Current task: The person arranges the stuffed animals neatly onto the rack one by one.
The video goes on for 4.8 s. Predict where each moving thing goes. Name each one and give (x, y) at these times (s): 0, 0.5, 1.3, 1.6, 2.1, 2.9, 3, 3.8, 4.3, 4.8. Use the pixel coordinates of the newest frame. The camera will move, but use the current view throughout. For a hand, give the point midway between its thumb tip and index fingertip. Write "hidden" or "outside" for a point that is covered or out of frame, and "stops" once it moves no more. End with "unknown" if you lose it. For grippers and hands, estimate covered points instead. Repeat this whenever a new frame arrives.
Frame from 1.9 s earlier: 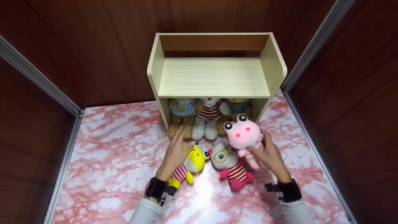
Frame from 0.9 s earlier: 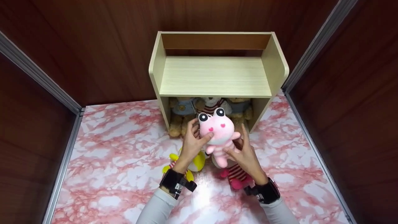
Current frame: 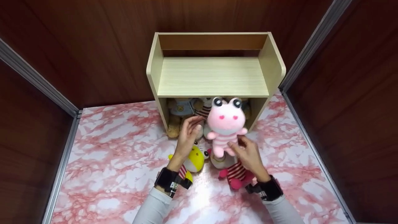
pink frog plush: (226, 126) (252, 84) (253, 47) stops
left hand: (202, 121) (193, 128) (189, 135) (188, 135) (187, 136) (187, 138) (187, 138) (182, 140) stops
right hand: (234, 137) (253, 101) (257, 66) (258, 63) (259, 62) (253, 86) (251, 94) (237, 140) (231, 151) (236, 148)

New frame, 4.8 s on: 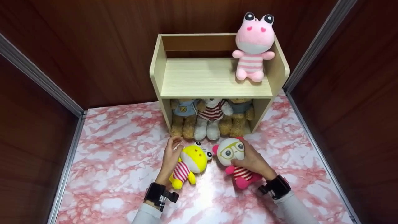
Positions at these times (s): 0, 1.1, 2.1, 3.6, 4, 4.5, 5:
panda plush with yellow glasses: (236, 161) (225, 145) (213, 141) (224, 89) (224, 65) (216, 51) (214, 51)
left hand: (184, 139) (203, 131) (204, 125) (192, 137) (192, 144) stops
right hand: (238, 147) (233, 134) (229, 142) (229, 102) (228, 81) (222, 66) (220, 63)

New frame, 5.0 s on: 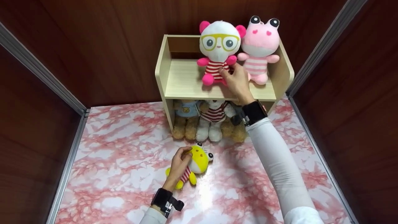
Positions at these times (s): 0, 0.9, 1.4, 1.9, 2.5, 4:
yellow frog plush: (193, 166) (193, 166) (193, 166) (193, 166) (191, 165) (198, 140)
left hand: (194, 148) (194, 149) (194, 148) (188, 143) (189, 151) (195, 134)
right hand: (225, 65) (235, 68) (246, 94) (255, 118) (258, 131) (229, 143)

